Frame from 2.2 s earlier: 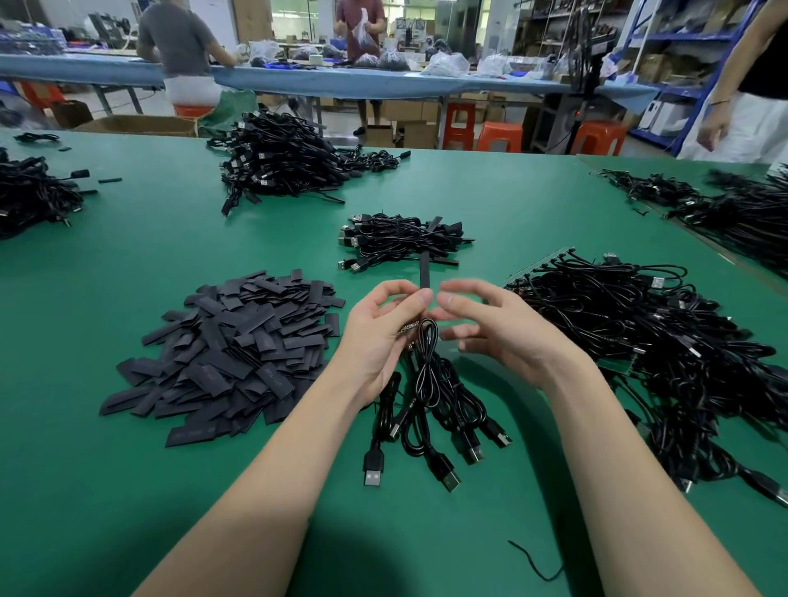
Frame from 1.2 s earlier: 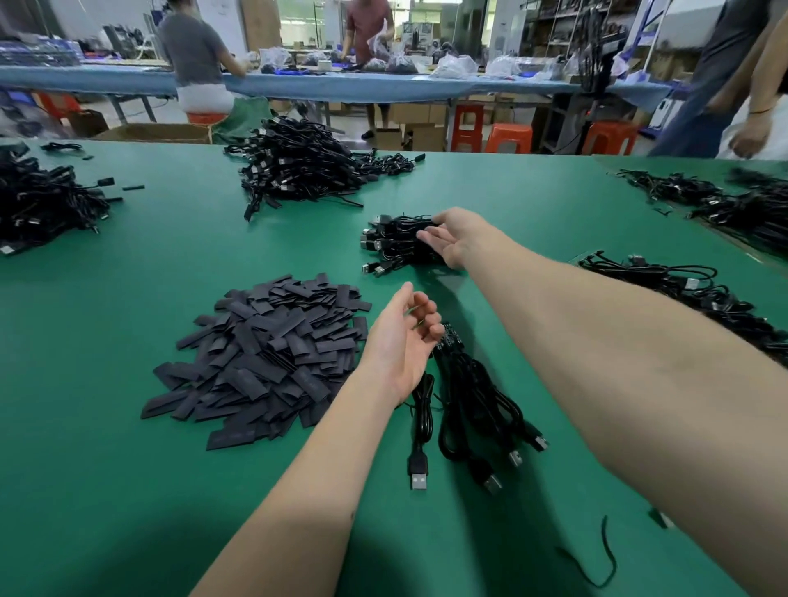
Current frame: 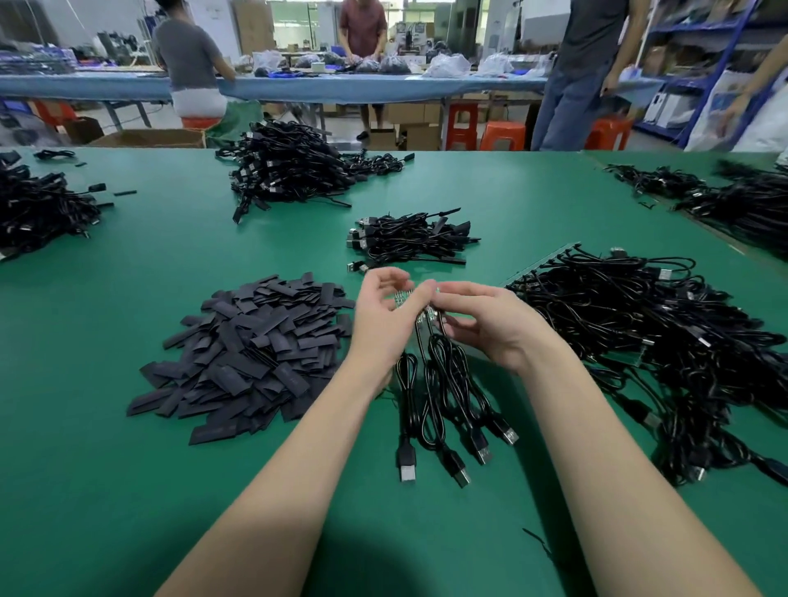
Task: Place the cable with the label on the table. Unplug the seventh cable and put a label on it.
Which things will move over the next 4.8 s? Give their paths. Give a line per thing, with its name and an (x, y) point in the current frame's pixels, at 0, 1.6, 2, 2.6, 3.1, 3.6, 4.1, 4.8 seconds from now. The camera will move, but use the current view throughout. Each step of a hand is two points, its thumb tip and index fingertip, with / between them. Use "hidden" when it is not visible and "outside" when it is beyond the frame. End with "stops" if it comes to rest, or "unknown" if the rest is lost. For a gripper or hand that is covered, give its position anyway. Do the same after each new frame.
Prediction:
bunch of black USB cables with circuit boards: (443, 386) (438, 391) (437, 392) (437, 393) (430, 390) (428, 394) (426, 398) (423, 402)
coiled black USB cable: (470, 388) (467, 383) (466, 382) (464, 379) (454, 382) (453, 384) (451, 390) (449, 396)
flat dark gray label sleeve: hidden hidden (325, 331) (404, 262) (468, 259) (465, 259) (473, 280) (472, 296)
left hand: (431, 285)/(413, 282) (447, 317)/(443, 307) unknown
right hand: (428, 303)/(428, 292) (426, 265)/(421, 268) (327, 332)/(308, 333) (403, 272)/(407, 272) (459, 266)/(464, 261) (455, 269)/(454, 263) (470, 286)/(463, 281) (469, 305)/(459, 298)

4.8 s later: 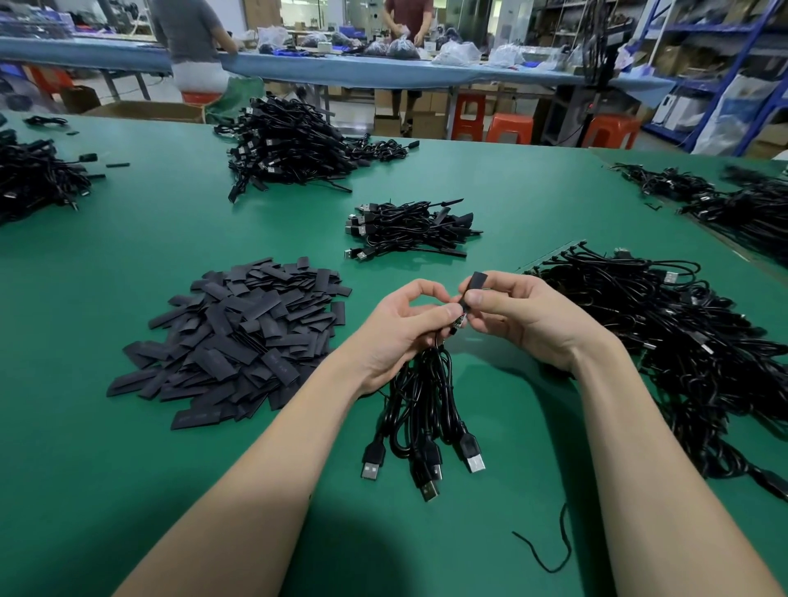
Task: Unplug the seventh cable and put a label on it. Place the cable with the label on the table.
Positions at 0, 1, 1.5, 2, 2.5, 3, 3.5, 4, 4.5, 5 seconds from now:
coiled black USB cable: (443, 391) (448, 375) (448, 371) (448, 370) (447, 367) (446, 359) (464, 311) (408, 240) (403, 248) (403, 248)
flat dark gray label sleeve: (473, 289) (470, 285) (473, 287) (466, 283) (460, 287) (452, 275) (472, 243) hidden hidden hidden
left hand: (458, 311)/(449, 299) (462, 315)/(455, 305) (463, 314)/(451, 310) (458, 309)/(450, 307) (457, 305)/(449, 303) (448, 299)/(442, 298) (424, 280)/(425, 285) (415, 280)/(425, 283) (409, 277)/(418, 290) (376, 265)/(390, 292)
right hand: (469, 299)/(460, 291) (465, 290)/(460, 291) (468, 292)/(462, 296) (461, 290)/(453, 286) (464, 270)/(460, 257) (448, 277)/(456, 250) (465, 290)/(468, 290) (404, 236)/(402, 238) (416, 249)/(416, 248) (424, 347)/(431, 320)

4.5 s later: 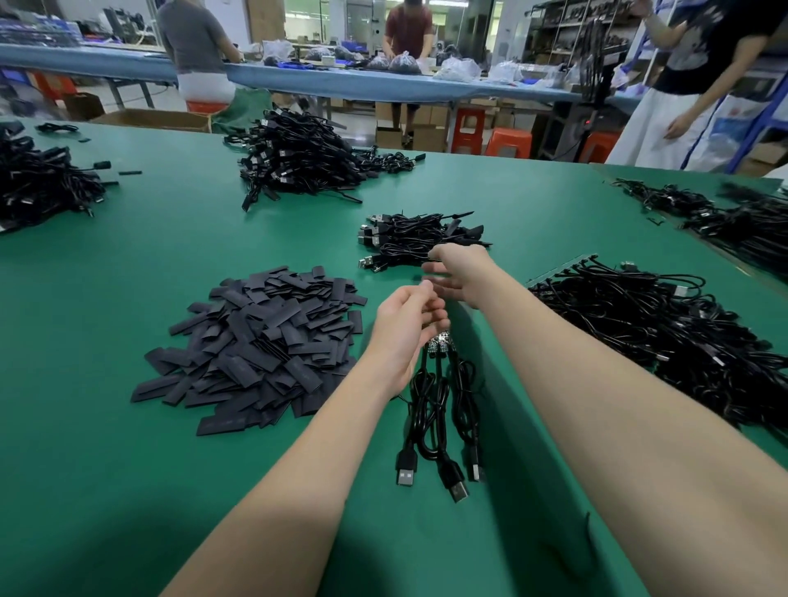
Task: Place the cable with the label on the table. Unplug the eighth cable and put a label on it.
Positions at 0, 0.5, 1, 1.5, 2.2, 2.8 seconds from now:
bunch of black USB cables with circuit boards: (438, 404) (439, 405) (452, 389) (448, 386) (451, 396) (438, 399)
coiled black USB cable: (465, 401) (465, 404) (483, 385) (475, 382) (483, 395) (488, 397)
left hand: (427, 287)/(436, 300) (396, 275)/(410, 301) (426, 281)/(413, 291) (456, 299)/(451, 293) (464, 309)/(467, 306) (466, 306)/(471, 308)
right hand: (431, 260)/(430, 259) (442, 355)/(447, 329) (469, 333)/(471, 315) (458, 303)/(466, 300) (472, 317)/(465, 309) (474, 316)/(460, 307)

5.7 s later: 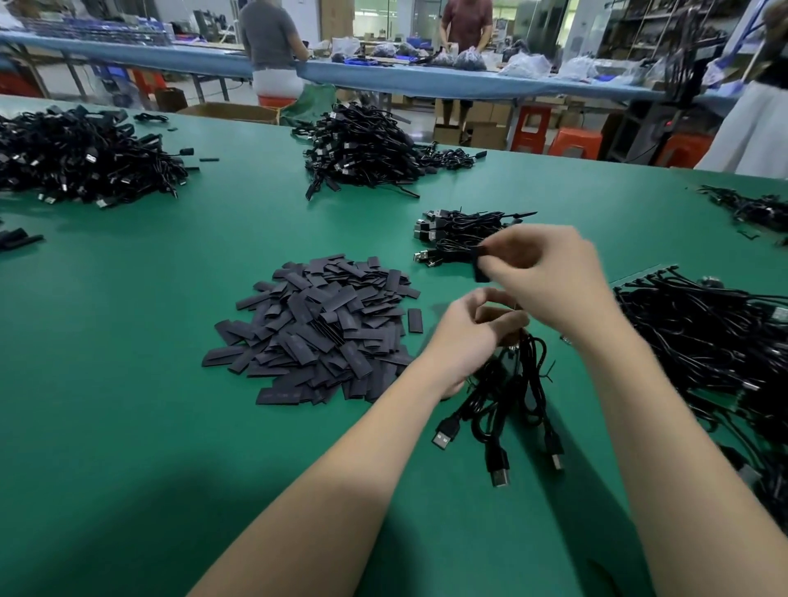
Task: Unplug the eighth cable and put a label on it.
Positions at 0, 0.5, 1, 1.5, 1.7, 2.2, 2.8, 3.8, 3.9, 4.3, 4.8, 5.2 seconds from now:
coiled black USB cable: (533, 379) (520, 384) (508, 393) (508, 392) (508, 393) (509, 401) (512, 401) (524, 394) (528, 395) stops
flat dark gray label sleeve: (481, 266) (573, 295) (563, 279) (567, 282) (564, 286) (573, 305) (553, 310) (557, 309) (554, 310) (555, 314) (549, 309) (546, 309)
left hand: (522, 318)/(519, 309) (518, 315)/(525, 307) (522, 326)/(532, 320) (524, 326)/(538, 322) (524, 330)/(537, 324) (529, 333)/(538, 320) (528, 327)/(525, 315) (539, 332)/(532, 322) stops
right hand: (483, 259)/(476, 251) (569, 292)/(580, 293) (561, 275)/(561, 274) (562, 280)/(565, 278) (559, 287)/(559, 284) (575, 304)/(565, 296) (555, 314)/(545, 303) (550, 317)/(539, 312) (550, 315)/(539, 313) (551, 320)/(542, 320) (551, 306)/(542, 292) (544, 301)/(547, 284)

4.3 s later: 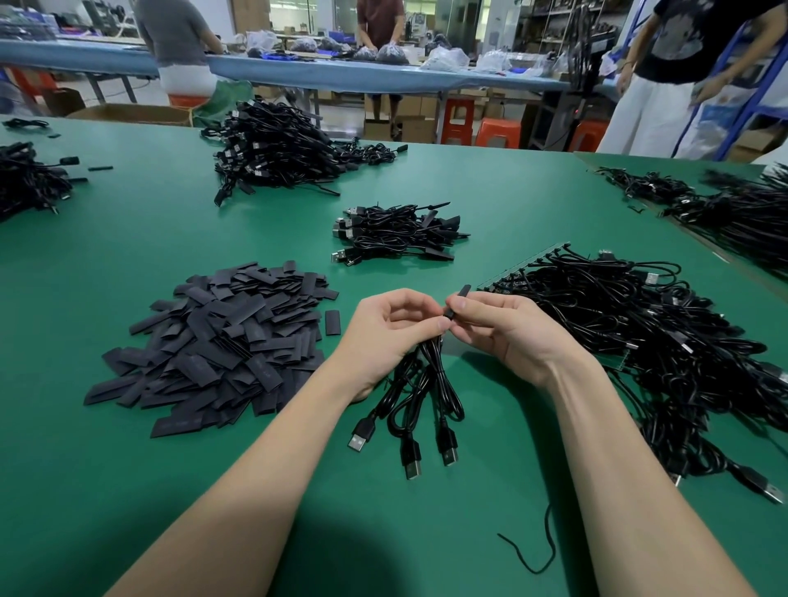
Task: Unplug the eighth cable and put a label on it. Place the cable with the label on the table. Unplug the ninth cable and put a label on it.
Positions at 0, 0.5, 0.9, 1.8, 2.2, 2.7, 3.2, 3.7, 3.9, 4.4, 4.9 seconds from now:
coiled black USB cable: (441, 383) (443, 379) (443, 379) (442, 377) (439, 362) (443, 300) (389, 222) (391, 235) (387, 238) hidden hidden
flat dark gray label sleeve: (457, 300) (452, 296) (450, 296) (447, 295) (430, 279) (450, 244) hidden hidden hidden hidden hidden
left hand: (448, 326)/(440, 314) (446, 323)/(439, 313) (445, 323)/(439, 312) (445, 320)/(439, 311) (433, 307)/(426, 300) (403, 284)/(406, 285) (405, 288)/(412, 289) (409, 290)/(415, 291) stops
right hand: (454, 306)/(446, 307) (451, 293)/(446, 280) (447, 288)/(448, 272) (444, 287)/(445, 271) (447, 281)/(450, 260) (437, 285)/(441, 286) (401, 207)/(399, 209) (403, 233)/(403, 234) (398, 237)/(402, 238) (396, 221)/(390, 228) (384, 209)/(372, 221)

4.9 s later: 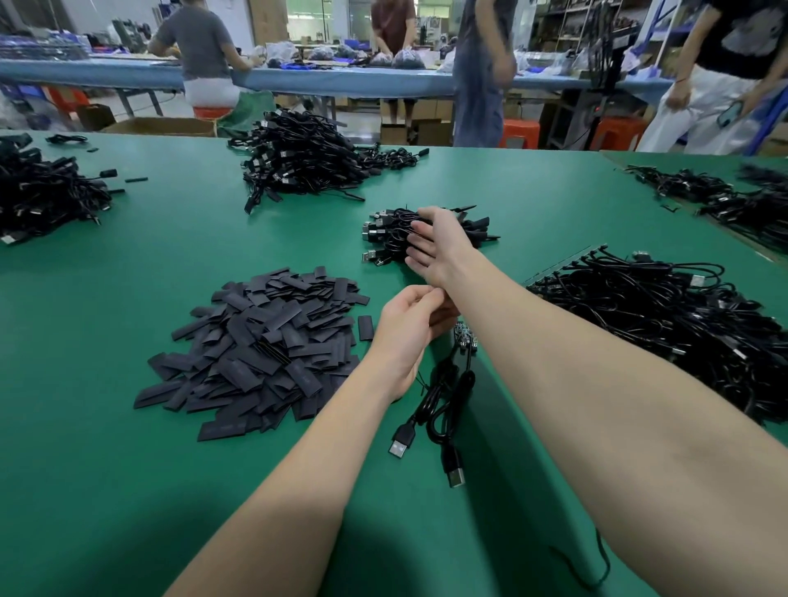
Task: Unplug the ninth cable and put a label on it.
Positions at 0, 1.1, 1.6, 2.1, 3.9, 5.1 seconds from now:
flat dark gray label sleeve: (366, 327) (366, 327) (366, 327) (366, 327) (378, 275) (493, 267)
left hand: (441, 294)/(452, 295) (451, 288)/(449, 289) (459, 291)/(469, 290) (466, 297)/(479, 298) (448, 316)/(460, 302) (460, 303)/(463, 300)
right hand: (415, 213)/(402, 225) (464, 306)/(473, 284) (471, 289)/(464, 288) (476, 297)/(473, 298) (381, 275)/(376, 265) (487, 268)/(483, 262)

